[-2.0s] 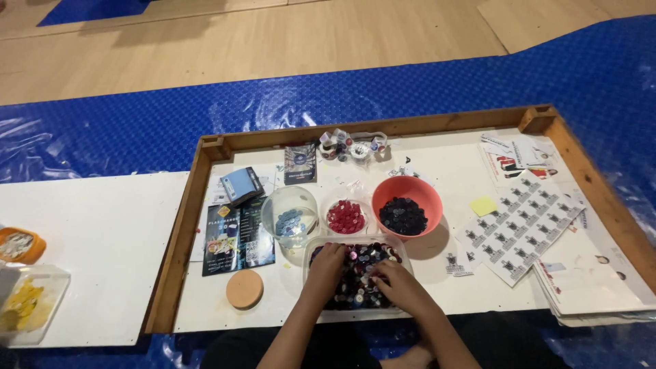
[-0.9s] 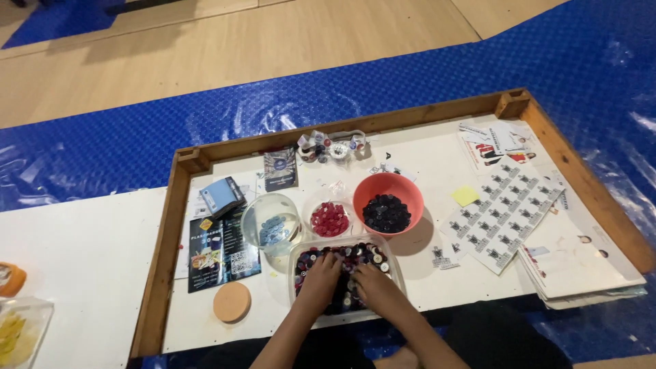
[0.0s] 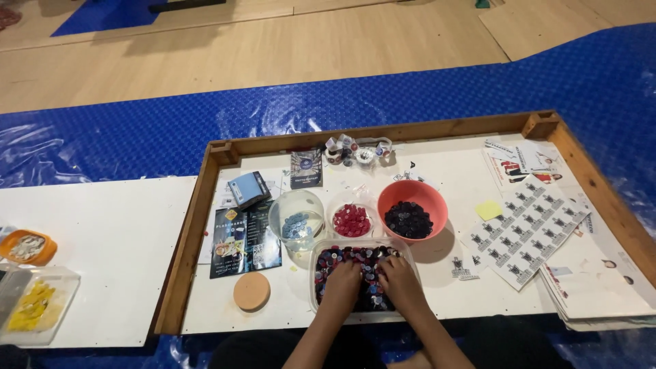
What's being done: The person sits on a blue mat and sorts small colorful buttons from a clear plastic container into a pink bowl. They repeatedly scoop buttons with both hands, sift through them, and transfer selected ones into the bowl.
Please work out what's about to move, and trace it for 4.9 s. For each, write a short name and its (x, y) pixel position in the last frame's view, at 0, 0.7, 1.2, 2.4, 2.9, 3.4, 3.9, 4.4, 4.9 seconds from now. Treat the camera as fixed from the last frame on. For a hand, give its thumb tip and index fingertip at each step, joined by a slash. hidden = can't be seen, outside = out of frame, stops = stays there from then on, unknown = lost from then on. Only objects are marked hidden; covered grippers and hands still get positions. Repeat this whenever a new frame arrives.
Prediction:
left hand: (352, 281)/(358, 274) (356, 253)/(359, 263) (351, 265)/(357, 262) (355, 278)/(353, 266) (366, 294)/(368, 287) (360, 288)/(349, 269) (349, 290)/(348, 283) (344, 278)/(346, 273) (346, 288)/(349, 273)
right hand: (380, 276)/(377, 264) (378, 277)/(378, 271) (376, 278)/(375, 267) (370, 275)/(367, 274) (371, 246)/(369, 245) (362, 243)/(359, 238) (375, 295)/(370, 276) (375, 273)/(372, 265) (374, 278)/(375, 276)

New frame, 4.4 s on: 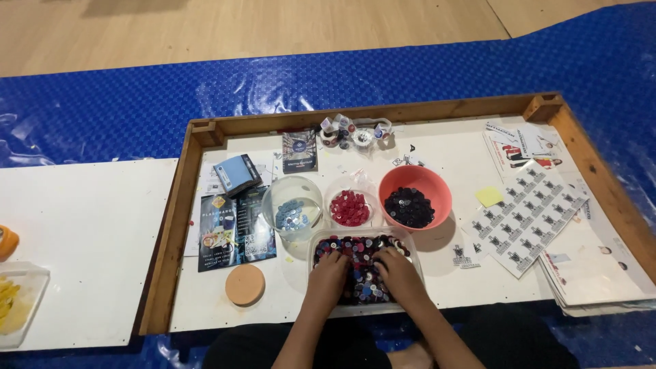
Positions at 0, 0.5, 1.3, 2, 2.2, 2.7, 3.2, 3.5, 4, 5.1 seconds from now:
small dark button: hidden hidden hidden (377, 259) (398, 225) hidden hidden hidden hidden hidden
small dark button: hidden hidden hidden hidden hidden (362, 265) (423, 204) hidden hidden hidden
left hand: (344, 270)/(346, 265) (346, 280)/(349, 265) (360, 289)/(357, 278) (365, 273)/(364, 272) (365, 275)/(360, 274) (365, 269)/(363, 266) (359, 283)/(354, 263) (350, 269)/(348, 262) (354, 284)/(348, 266) (357, 280)/(354, 272)
right hand: (377, 264)/(373, 256) (375, 269)/(376, 267) (382, 266)/(381, 264) (377, 259)/(374, 257) (401, 228)/(403, 223) (367, 269)/(365, 263) (430, 217)/(425, 203) (377, 292)/(380, 282) (375, 267)/(370, 256) (372, 296)/(367, 291)

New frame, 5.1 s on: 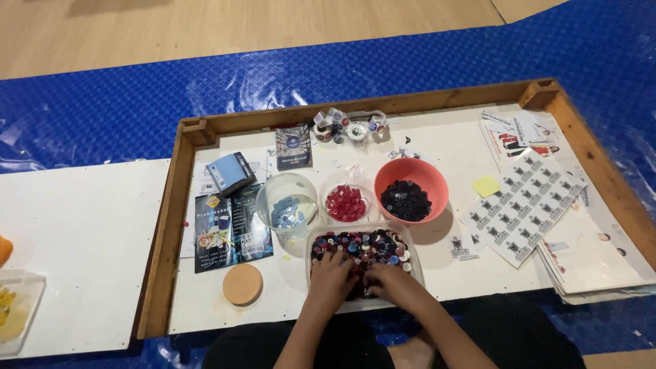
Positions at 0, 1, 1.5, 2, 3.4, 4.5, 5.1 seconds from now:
small red button: hidden hidden hidden hidden (358, 265) (356, 259) (354, 200)
left hand: (355, 275)/(352, 267) (348, 257)/(344, 262) (346, 264)/(350, 258) (342, 273)/(350, 268) (359, 268)/(356, 270) (354, 264)/(356, 267) (355, 261)/(348, 267)
right hand: (371, 291)/(365, 286) (370, 278)/(374, 280) (369, 277)/(365, 272) (362, 274)/(352, 264) (363, 264)/(356, 263) (363, 261)/(357, 255) (354, 201)/(350, 199)

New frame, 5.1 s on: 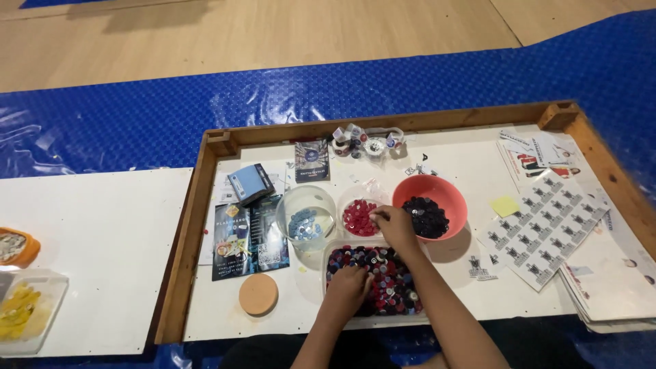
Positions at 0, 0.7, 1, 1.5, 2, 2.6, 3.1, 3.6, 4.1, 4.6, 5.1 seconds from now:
small red button: hidden hidden hidden hidden hidden hidden hidden (381, 262) (367, 207) hidden hidden
left hand: (372, 276)/(364, 282) (370, 276)/(364, 283) (370, 297)/(366, 281) (365, 281)/(363, 286) (376, 301)/(367, 287) (367, 293)/(364, 289) (370, 294)/(370, 289) (374, 288)/(368, 281) (369, 287)/(370, 282) (370, 289)/(367, 280) (365, 295)/(358, 299)
right hand: (372, 216)/(369, 214) (375, 215)/(373, 209) (387, 284)/(383, 278) (384, 290)/(380, 280) (382, 292)/(379, 294) (379, 299)/(376, 295) (380, 299)/(378, 298) (382, 264)/(381, 261) (374, 213)/(367, 201) (397, 269)/(391, 264) (401, 298)/(401, 297)

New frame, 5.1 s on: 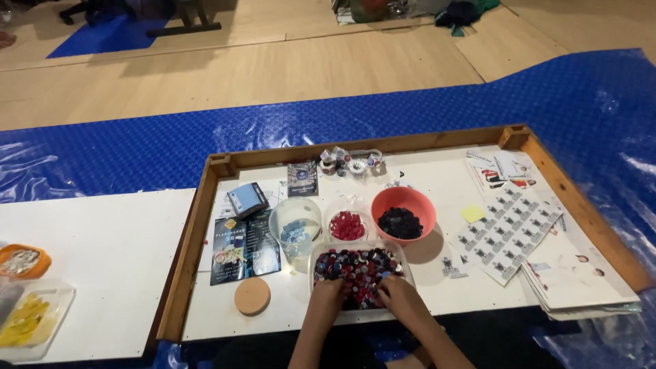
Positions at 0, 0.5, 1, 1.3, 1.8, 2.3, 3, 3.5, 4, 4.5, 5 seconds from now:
left hand: (348, 290)/(341, 295) (340, 313)/(348, 304) (224, 368)/(236, 360) (312, 288)/(321, 291) (286, 321)/(293, 320) outside outside (342, 281)/(342, 273) (344, 275)/(343, 271) (351, 279)/(347, 273) (351, 268)/(351, 261)
right hand: (379, 291)/(380, 291) (383, 295)/(382, 294) (451, 312)/(441, 310) (482, 317)/(470, 317) (528, 297)/(515, 294) (411, 301)/(404, 291) (407, 300)/(400, 291) (371, 276)/(365, 276) (364, 273)/(362, 258) (371, 279)/(361, 270) (365, 273)/(366, 271)

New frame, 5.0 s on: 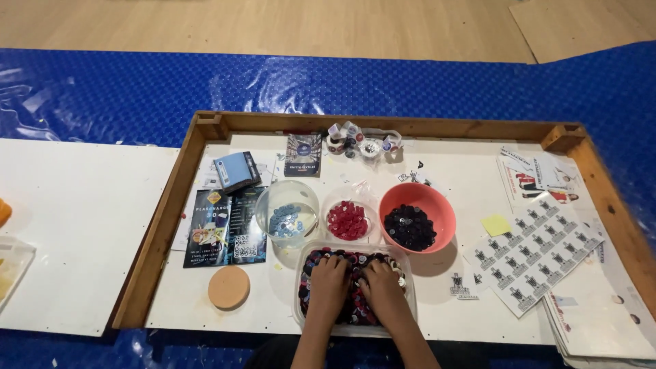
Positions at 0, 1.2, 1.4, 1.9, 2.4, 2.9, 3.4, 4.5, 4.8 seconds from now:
small dark button: hidden (377, 261) (372, 265) (422, 237) hidden hidden hidden hidden hidden
right hand: (361, 281)/(362, 278) (375, 269)/(375, 256) (372, 269)/(370, 265) (426, 245)/(421, 234) (374, 271)/(369, 262) (364, 278)/(364, 274) (368, 270)/(367, 268) (360, 272)/(358, 267) (356, 270)/(358, 266)

